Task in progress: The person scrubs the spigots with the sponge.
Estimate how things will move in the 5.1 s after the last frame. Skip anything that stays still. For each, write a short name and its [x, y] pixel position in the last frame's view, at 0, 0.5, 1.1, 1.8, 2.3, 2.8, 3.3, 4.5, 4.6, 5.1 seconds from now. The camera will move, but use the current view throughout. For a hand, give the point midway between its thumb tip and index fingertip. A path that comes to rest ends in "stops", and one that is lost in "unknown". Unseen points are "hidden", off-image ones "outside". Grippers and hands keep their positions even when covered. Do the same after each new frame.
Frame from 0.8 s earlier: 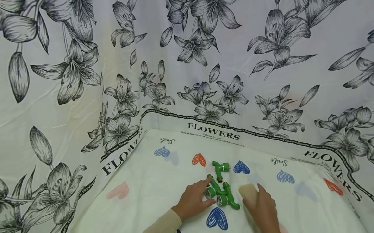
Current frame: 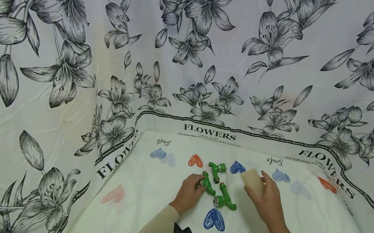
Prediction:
green spigot: [206, 183] [204, 172] [211, 172] [215, 180] [211, 172] [210, 171] [213, 172] [212, 164] [213, 164] [218, 169]
beige sponge: [252, 182] [240, 180] [220, 183] [232, 178] [220, 184] [218, 184] [224, 177] [222, 174] [223, 174] [233, 170]
left hand: [202, 182] [197, 170] [206, 172] [209, 175] [208, 173] [207, 171] [209, 171] [210, 164] stops
right hand: [251, 179] [237, 178] [217, 184] [228, 176] [216, 186] [213, 186] [220, 177] [219, 175] [220, 175] [229, 170]

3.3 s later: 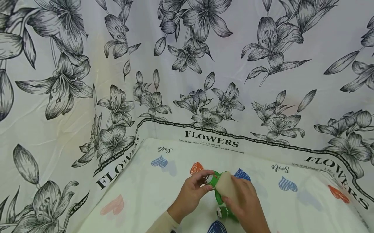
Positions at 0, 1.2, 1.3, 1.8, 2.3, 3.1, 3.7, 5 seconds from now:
green spigot: [214, 182] [214, 173] [215, 174] [219, 179] [214, 175] [216, 176] [217, 177] [220, 179]
beige sponge: [227, 187] [224, 184] [225, 184] [236, 180] [225, 183] [230, 182] [231, 182] [237, 181]
left hand: [211, 181] [211, 173] stops
right hand: [223, 187] [220, 186] [222, 185] [232, 180] [221, 185] [225, 182] [226, 181] [233, 179]

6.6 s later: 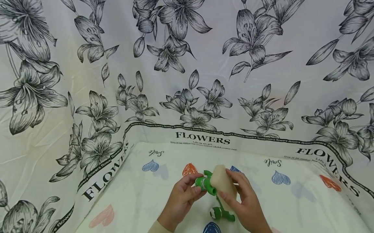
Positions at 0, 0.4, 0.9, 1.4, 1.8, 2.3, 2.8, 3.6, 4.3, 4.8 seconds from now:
green spigot: [206, 184] [206, 181] [210, 186] [208, 182] [210, 187] [212, 184] [208, 172] [210, 181] [210, 182] [208, 179]
beige sponge: [223, 183] [222, 185] [230, 179] [224, 186] [223, 183] [229, 181] [219, 185] [229, 180] [227, 185] [225, 181]
left hand: [198, 182] [198, 180] [201, 185] [202, 186] [210, 189] [210, 189] [210, 188] [208, 187] [209, 188] [208, 185]
right hand: [219, 181] [219, 181] [226, 175] [220, 180] [219, 179] [223, 177] [215, 182] [224, 175] [224, 180] [220, 178]

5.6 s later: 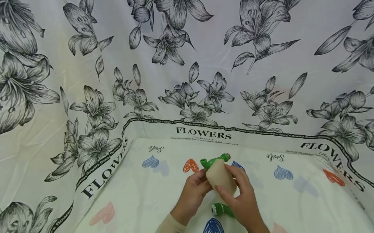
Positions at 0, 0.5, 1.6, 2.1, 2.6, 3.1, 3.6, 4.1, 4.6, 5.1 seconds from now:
beige sponge: [220, 177] [219, 179] [220, 182] [216, 183] [223, 183] [216, 183] [216, 184] [224, 179] [215, 181] [221, 180]
left hand: [211, 175] [208, 171] [207, 171] [205, 170] [207, 172] [204, 170] [204, 170] [208, 172] [203, 170] [209, 173]
right hand: [217, 175] [215, 177] [215, 177] [211, 180] [218, 174] [212, 179] [212, 179] [218, 173] [211, 179] [216, 175]

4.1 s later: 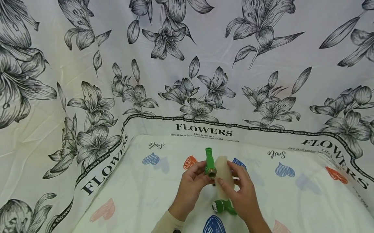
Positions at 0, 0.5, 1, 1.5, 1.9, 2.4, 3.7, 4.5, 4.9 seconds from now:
green spigot: [210, 164] [206, 160] [208, 164] [208, 166] [204, 161] [205, 160] [208, 163] [199, 163] [201, 165]
beige sponge: [224, 177] [215, 179] [221, 177] [223, 177] [218, 178] [219, 178] [222, 177] [218, 178] [217, 177]
left hand: [208, 169] [204, 167] [209, 171] [211, 174] [206, 170] [208, 169] [207, 167] [200, 162] [201, 165]
right hand: [219, 170] [211, 176] [217, 172] [219, 170] [214, 175] stops

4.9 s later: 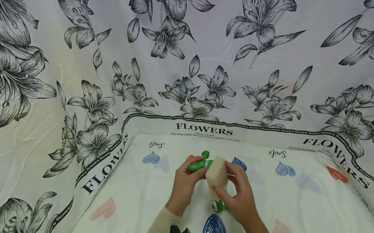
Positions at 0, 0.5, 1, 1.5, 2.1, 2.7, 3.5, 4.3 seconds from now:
green spigot: [201, 164] [204, 166] [201, 164] [201, 165] [205, 167] [200, 165] [204, 166] [187, 158]
beige sponge: [217, 176] [226, 172] [220, 175] [219, 176] [228, 172] [219, 176] [226, 173] [219, 175]
left hand: [202, 164] [204, 167] [202, 165] [202, 165] [205, 168] [201, 165] [204, 167] [185, 155]
right hand: [215, 174] [224, 168] [217, 173] [217, 174] [226, 167] [216, 173] [223, 169] [216, 174]

